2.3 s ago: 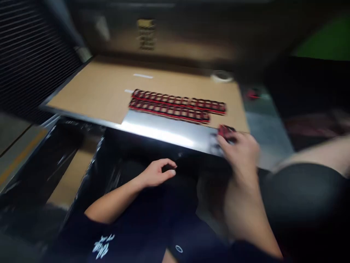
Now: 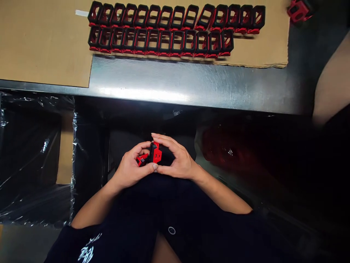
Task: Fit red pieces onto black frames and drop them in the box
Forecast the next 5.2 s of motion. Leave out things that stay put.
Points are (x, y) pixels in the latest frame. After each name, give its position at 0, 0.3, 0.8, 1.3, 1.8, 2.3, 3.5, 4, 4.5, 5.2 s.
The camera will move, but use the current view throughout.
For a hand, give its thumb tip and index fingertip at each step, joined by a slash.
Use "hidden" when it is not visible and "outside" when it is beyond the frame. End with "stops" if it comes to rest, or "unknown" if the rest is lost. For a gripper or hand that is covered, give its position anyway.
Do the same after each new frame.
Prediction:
red and black plastic frame: (156, 153) (159, 156) (157, 156) (150, 151) (148, 153) (148, 154) (147, 154) (149, 156) (154, 159) (153, 158)
left hand: (157, 165)/(153, 145) (157, 166)/(155, 146) (150, 161)/(158, 147) (150, 163)/(147, 136) (154, 167)/(145, 138) (154, 162)/(136, 137) (150, 169)/(152, 142) (161, 174)/(145, 143) (164, 177)/(149, 141) (160, 171)/(154, 145)
right hand: (154, 170)/(154, 140) (170, 158)/(162, 154) (164, 163)/(160, 163) (153, 167)/(153, 166) (151, 166)/(148, 166) (155, 160)/(152, 150) (153, 162)/(146, 161) (155, 153)/(155, 151) (156, 156)/(157, 157) (155, 159)/(154, 159)

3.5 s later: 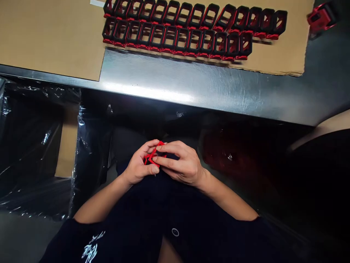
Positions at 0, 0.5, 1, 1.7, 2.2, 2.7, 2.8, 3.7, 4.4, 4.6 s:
red and black plastic frame: (157, 154) (158, 157) (164, 160) (161, 160) (154, 167) (155, 168) (155, 168) (156, 169) (154, 166) (150, 161)
red and black plastic frame: (147, 159) (147, 161) (150, 160) (150, 161) (145, 169) (146, 172) (146, 172) (146, 173) (145, 170) (140, 167)
left hand: (158, 169)/(160, 142) (167, 175)/(154, 142) (170, 178)/(158, 141) (166, 172)/(162, 145) (162, 180)/(151, 155) (162, 178)/(151, 156) (162, 178)/(152, 156) (162, 178)/(153, 156) (162, 180)/(151, 153) (156, 180)/(148, 147)
right hand: (160, 163)/(154, 161) (163, 154)/(162, 151) (164, 156)/(163, 158) (161, 159)/(160, 159) (159, 164)/(152, 164) (159, 165)/(153, 164) (160, 165)/(153, 165) (161, 167)/(153, 166) (159, 165)/(153, 163) (162, 157)/(156, 156)

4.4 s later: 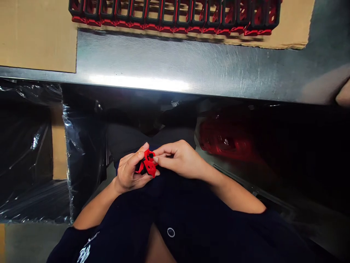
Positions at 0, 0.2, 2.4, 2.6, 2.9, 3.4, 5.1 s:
red and black plastic frame: (150, 162) (142, 158) (92, 116) stops
left hand: (159, 175)/(144, 150) (152, 177)/(141, 143) (101, 119)/(100, 120) (101, 119)/(100, 120) (102, 116)/(101, 117) (102, 113)/(100, 114) unknown
right hand: (154, 161)/(149, 159) (157, 153)/(151, 151) (145, 133)/(151, 133) (146, 134)/(152, 134) (148, 134)/(153, 134) (149, 134)/(154, 134) (146, 134)/(154, 136)

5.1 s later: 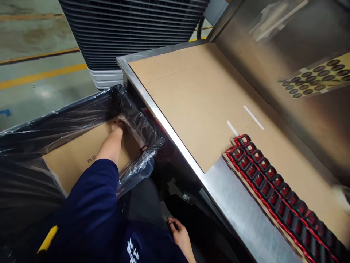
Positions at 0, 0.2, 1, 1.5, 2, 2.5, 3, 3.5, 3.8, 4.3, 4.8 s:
right hand: (166, 218)/(166, 221) (167, 218)/(165, 219) outside outside outside outside outside outside outside outside outside

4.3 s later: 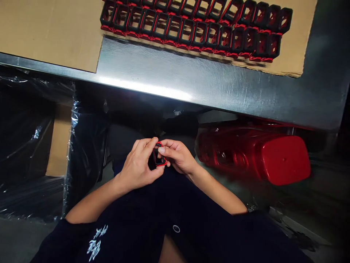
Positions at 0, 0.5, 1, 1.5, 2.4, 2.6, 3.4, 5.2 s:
red and black plastic frame: (159, 155) (160, 155) (163, 159) (157, 156) (146, 150) (148, 152) (154, 157) hidden
left hand: (160, 161)/(159, 135) (159, 162)/(160, 137) (158, 166)/(166, 142) (157, 164)/(155, 137) (155, 167)/(145, 137) (149, 164)/(152, 141) (148, 141)/(161, 160) unknown
right hand: (159, 148)/(156, 148) (165, 152)/(164, 150) (163, 162)/(165, 161) (167, 158)/(163, 154) (161, 150)/(157, 148) (161, 151)/(157, 145) (159, 154)/(157, 156) (138, 136)/(146, 137)

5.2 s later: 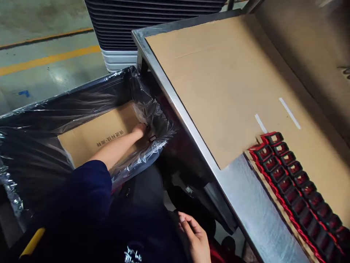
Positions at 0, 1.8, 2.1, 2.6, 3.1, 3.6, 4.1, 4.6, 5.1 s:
right hand: (181, 217)/(177, 214) outside outside outside outside outside outside outside outside

